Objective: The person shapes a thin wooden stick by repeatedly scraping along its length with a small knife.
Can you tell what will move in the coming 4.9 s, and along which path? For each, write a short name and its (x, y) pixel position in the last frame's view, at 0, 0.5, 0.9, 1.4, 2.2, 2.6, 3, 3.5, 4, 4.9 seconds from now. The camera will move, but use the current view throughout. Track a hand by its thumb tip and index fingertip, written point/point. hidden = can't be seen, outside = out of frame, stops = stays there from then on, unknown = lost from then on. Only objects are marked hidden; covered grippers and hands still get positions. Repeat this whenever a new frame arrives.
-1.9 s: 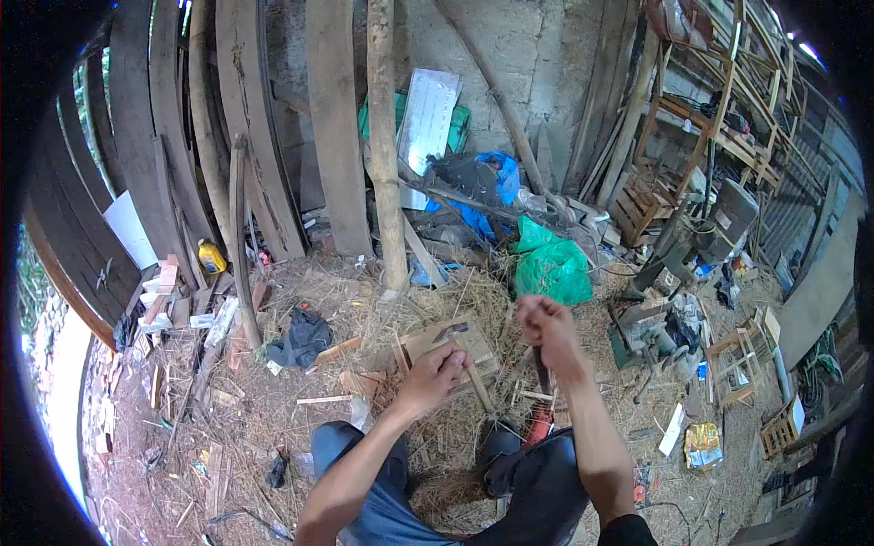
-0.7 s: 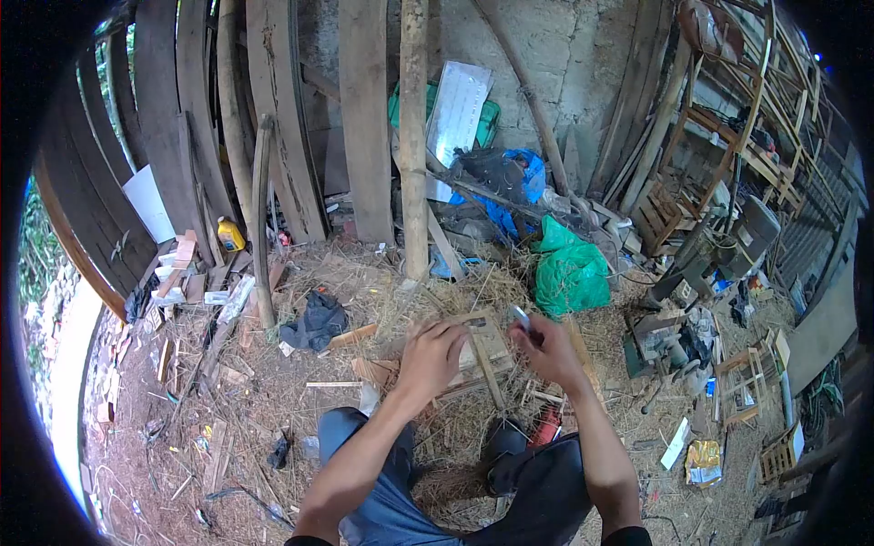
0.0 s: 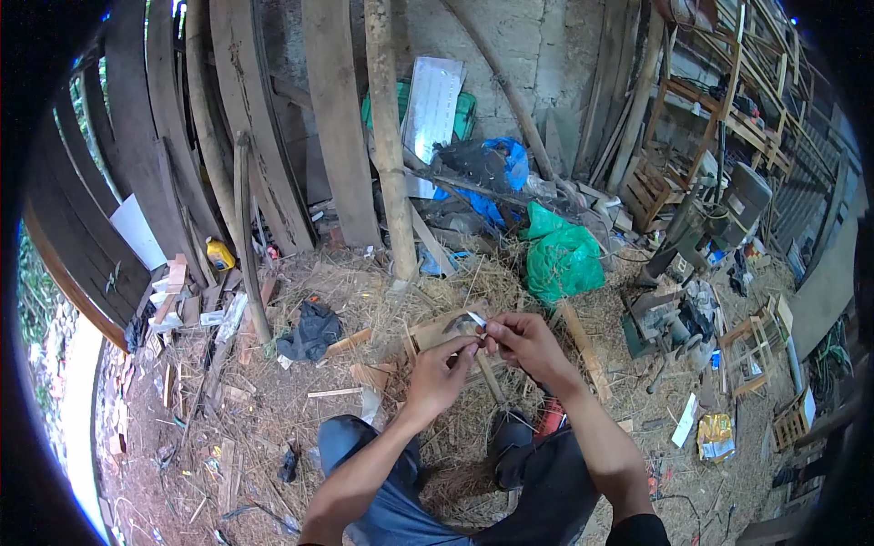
small knife with dark handle: (497, 336) (493, 346) (582, 329) (528, 352) (567, 335) (505, 342) (509, 352) (581, 332) (529, 337) (548, 341)
thin wooden stick: (481, 343) (476, 344) (465, 356) (485, 349) (472, 353) (477, 347) (482, 342) (472, 359) (480, 349) (468, 352)
left hand: (473, 347)/(477, 340) (469, 351)/(472, 341) (460, 355)/(464, 354) (478, 349)/(481, 343) (468, 350)/(472, 352) (467, 346)/(471, 345) (473, 350)/(477, 347) (467, 358)/(470, 360) (473, 349)/(478, 353) (468, 346)/(474, 354)
right hand: (491, 326)/(484, 339) (489, 330)/(486, 335) (570, 284)/(563, 280) (511, 314)/(508, 324) (566, 281)/(556, 289) (498, 317)/(489, 316) (495, 327)/(493, 335) (573, 277)/(567, 285) (516, 304)/(507, 300) (540, 299)/(531, 301)

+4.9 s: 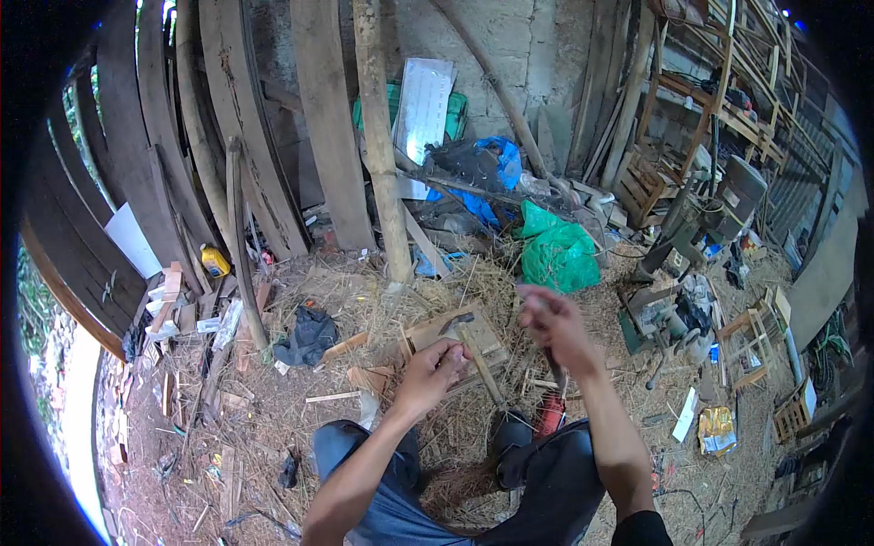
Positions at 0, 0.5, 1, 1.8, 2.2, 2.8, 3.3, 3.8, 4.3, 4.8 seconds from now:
small knife with dark handle: (544, 341) (518, 350) (517, 352) (503, 339) (505, 339) (558, 333) (519, 347) (571, 331) (548, 338) (578, 329)
thin wooden stick: (463, 354) (478, 353) (481, 351) (477, 348) (477, 346) (471, 369) (481, 350) (469, 373) (480, 361) (475, 371)
left hand: (463, 348)/(469, 356) (472, 352)/(475, 360) (471, 355)/(479, 371) (470, 357)/(472, 353) (467, 353)/(470, 355) (467, 359)/(471, 369) (472, 351)/(480, 360) (465, 364)/(470, 373) (472, 363)/(478, 373) (473, 370)/(478, 381)
right hand: (534, 299)/(526, 301) (503, 319)/(497, 323) (504, 321)/(499, 322) (497, 322)/(493, 331) (496, 323)/(494, 334) (551, 287)/(545, 291) (500, 317)/(499, 325) (567, 274)/(560, 280) (533, 294)/(532, 303) (569, 275)/(565, 282)

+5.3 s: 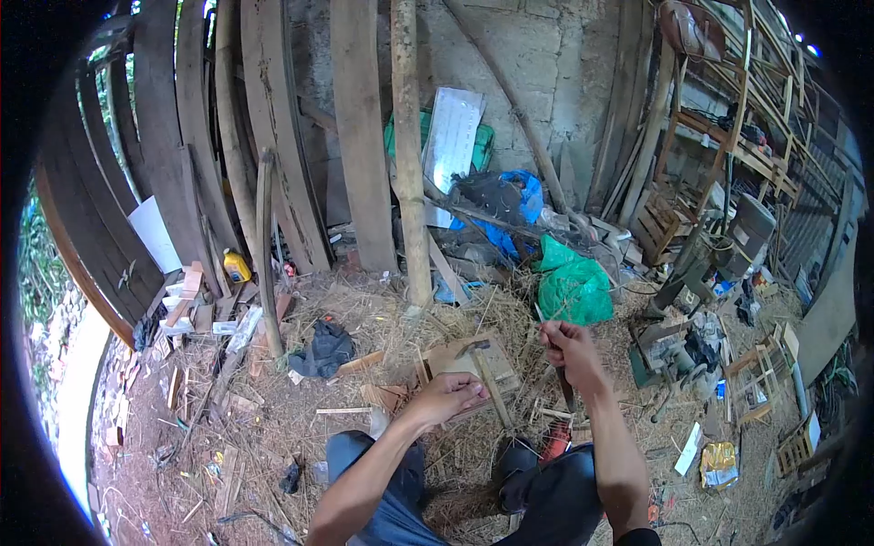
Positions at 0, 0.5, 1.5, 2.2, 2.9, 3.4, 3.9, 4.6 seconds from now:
small knife with dark handle: (557, 359) (601, 342) (511, 361) (589, 360) (518, 346) (490, 364) (567, 328) (514, 368)
thin wooden stick: (479, 404) (472, 408) (486, 363) (467, 356) (467, 338) (431, 399) (436, 392) (481, 369)
left hand: (480, 388)/(485, 395) (477, 391)/(480, 401) (479, 372)/(482, 372) (464, 372)/(466, 370) (475, 370)/(477, 359) (443, 349)/(443, 344) (431, 353)/(437, 349) (474, 372)/(475, 367)
right hand: (549, 325)/(546, 335) (608, 302)/(607, 303) (502, 346)/(500, 355) (589, 323)/(586, 321) (512, 343)/(505, 341) (480, 376)/(486, 369) (557, 328)/(563, 325) (504, 357)/(493, 348)

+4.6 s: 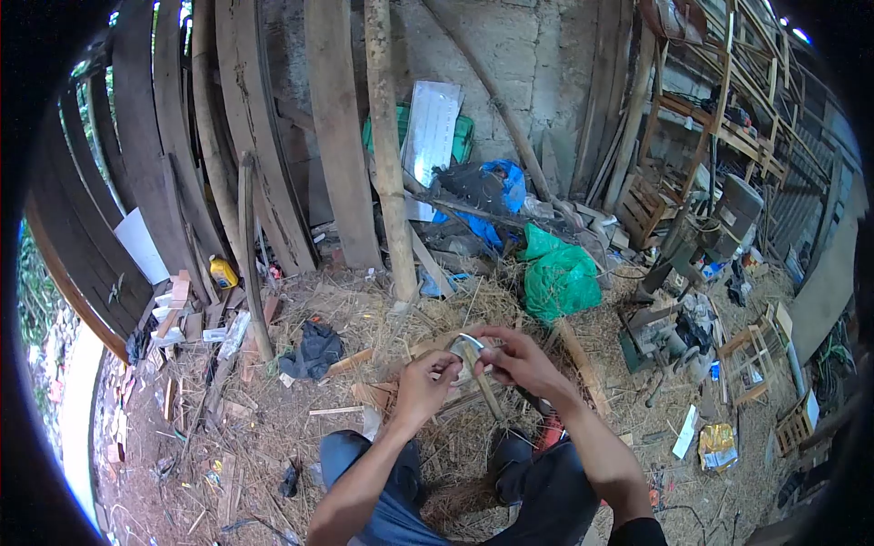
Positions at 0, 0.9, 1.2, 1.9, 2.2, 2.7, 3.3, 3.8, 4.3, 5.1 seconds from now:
small knife with dark handle: (497, 360) (491, 361) (542, 345) (549, 346) (517, 358) (564, 337) (496, 365) (501, 370) (541, 353) (541, 360)
thin wooden stick: (464, 363) (468, 371) (468, 387) (472, 395) (469, 391) (464, 396) (464, 371) (471, 375) (464, 388) (437, 392)
left hand: (457, 366)/(458, 361) (464, 380)/(462, 375) (468, 392)/(466, 387) (474, 392)/(474, 388) (469, 383)/(469, 380) (464, 391)/(464, 387) (464, 374)/(468, 371) (469, 383)/(473, 383) (470, 386)/(472, 386) (458, 372)/(462, 370)
right hand: (486, 350)/(475, 341) (482, 351)/(479, 359) (527, 321)/(525, 333) (536, 317)/(535, 328) (508, 335)/(505, 343) (556, 304)/(549, 310) (483, 352)/(471, 350) (488, 353)/(488, 360) (528, 321)/(527, 328) (523, 322)/(517, 319)

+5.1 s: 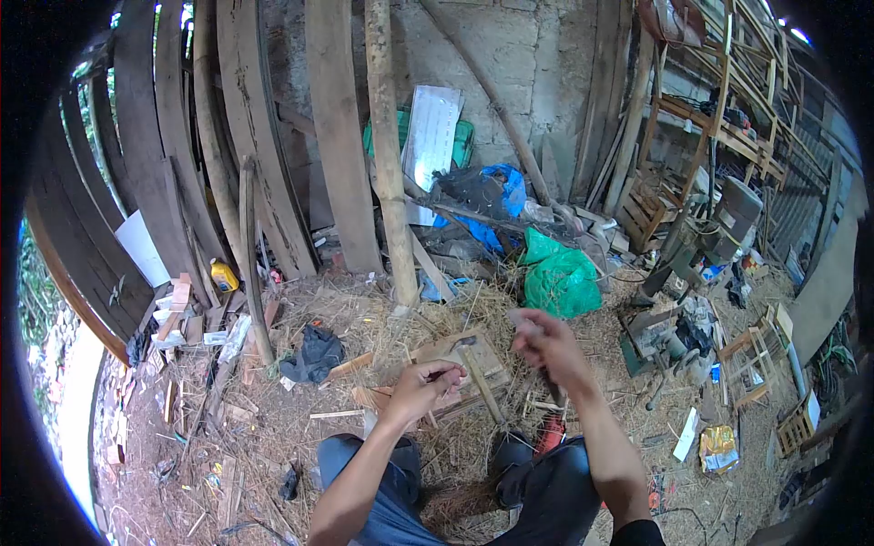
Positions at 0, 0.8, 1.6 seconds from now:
small knife with dark handle: (541, 363) (504, 359) (529, 356)
thin wooden stick: (437, 396) (470, 369) (463, 375)
right hand: (523, 325)/(517, 322) (492, 344)/(494, 359) (514, 325)/(508, 335)

